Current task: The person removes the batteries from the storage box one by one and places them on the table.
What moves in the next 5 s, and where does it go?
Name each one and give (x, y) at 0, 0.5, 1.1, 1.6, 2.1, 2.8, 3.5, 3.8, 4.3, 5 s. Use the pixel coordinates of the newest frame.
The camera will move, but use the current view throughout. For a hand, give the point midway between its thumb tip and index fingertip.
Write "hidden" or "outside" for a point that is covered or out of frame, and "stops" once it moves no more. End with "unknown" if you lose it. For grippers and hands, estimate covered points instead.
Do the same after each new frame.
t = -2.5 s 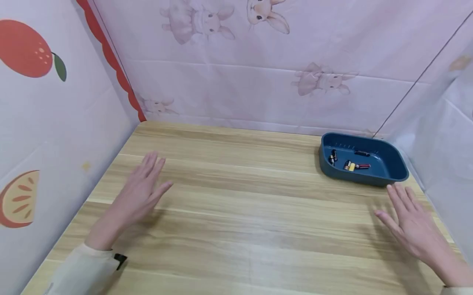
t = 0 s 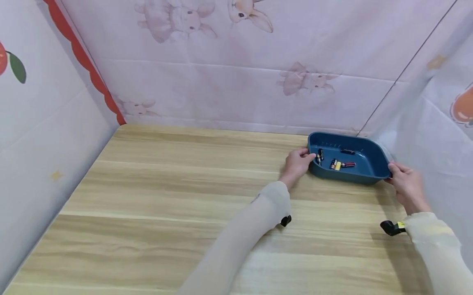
dark blue plastic storage box: (349, 158) (345, 159) (330, 163) (315, 164) (300, 165) (279, 166) (258, 170) (247, 173) (230, 180) (214, 193)
left hand: (308, 151) (303, 150) (290, 152) (275, 152) (259, 154) (237, 154) (214, 160) (204, 163) (184, 171) (167, 184)
right hand: (380, 160) (378, 164) (365, 166) (351, 167) (336, 167) (315, 167) (295, 169) (285, 172) (268, 180) (254, 193)

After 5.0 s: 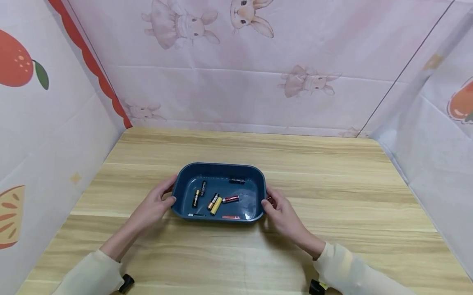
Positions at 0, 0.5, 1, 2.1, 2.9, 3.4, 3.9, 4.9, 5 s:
dark blue plastic storage box: (220, 193) (215, 199) (215, 199) (212, 202) stops
dark red battery: (231, 199) (231, 199) (231, 199) (231, 199) (231, 199) (231, 199) (226, 208) (222, 206) (221, 203)
left hand: (174, 185) (169, 192) (169, 193) (165, 194) stops
right hand: (259, 192) (256, 197) (254, 198) (259, 186) (227, 193) (220, 205) (219, 210) (216, 206) (215, 203)

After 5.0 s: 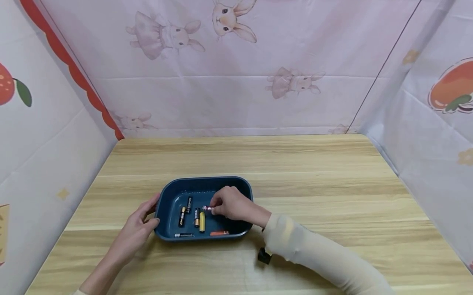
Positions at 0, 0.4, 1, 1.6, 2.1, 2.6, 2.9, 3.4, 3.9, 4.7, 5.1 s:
dark red battery: (209, 209) (208, 193) (251, 149) (304, 145) (341, 160) (355, 171) (356, 176) stops
right hand: (208, 210) (207, 197) (247, 154) (298, 149) (336, 163) (349, 176) (351, 181) stops

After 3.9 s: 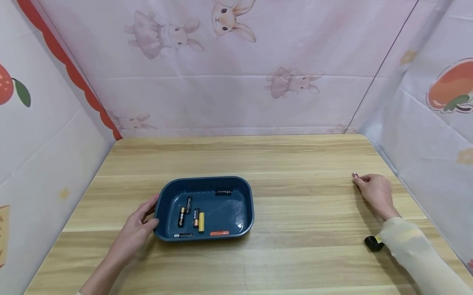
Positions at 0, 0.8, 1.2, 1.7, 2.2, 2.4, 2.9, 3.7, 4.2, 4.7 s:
right hand: (352, 179) (350, 180) (351, 181) (358, 171) (314, 162) (289, 165) (236, 183) (199, 213) (199, 218) (199, 222)

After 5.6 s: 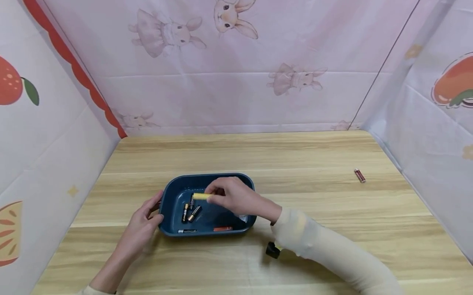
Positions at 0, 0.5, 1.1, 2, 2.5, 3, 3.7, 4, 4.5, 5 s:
yellow battery: (202, 197) (246, 164) (319, 151) (348, 172) (350, 174) stops
right hand: (204, 199) (246, 168) (316, 154) (345, 176) (349, 178) (347, 179) (346, 179) (347, 179) (347, 172) (326, 155)

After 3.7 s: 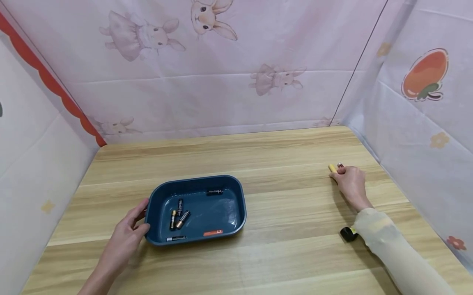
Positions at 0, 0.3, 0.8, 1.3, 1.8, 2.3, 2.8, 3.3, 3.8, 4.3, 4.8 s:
right hand: (329, 173) (330, 173) (330, 167) (309, 153) (267, 154) (215, 177) (187, 211) (183, 217) (181, 216) (184, 223) (184, 224)

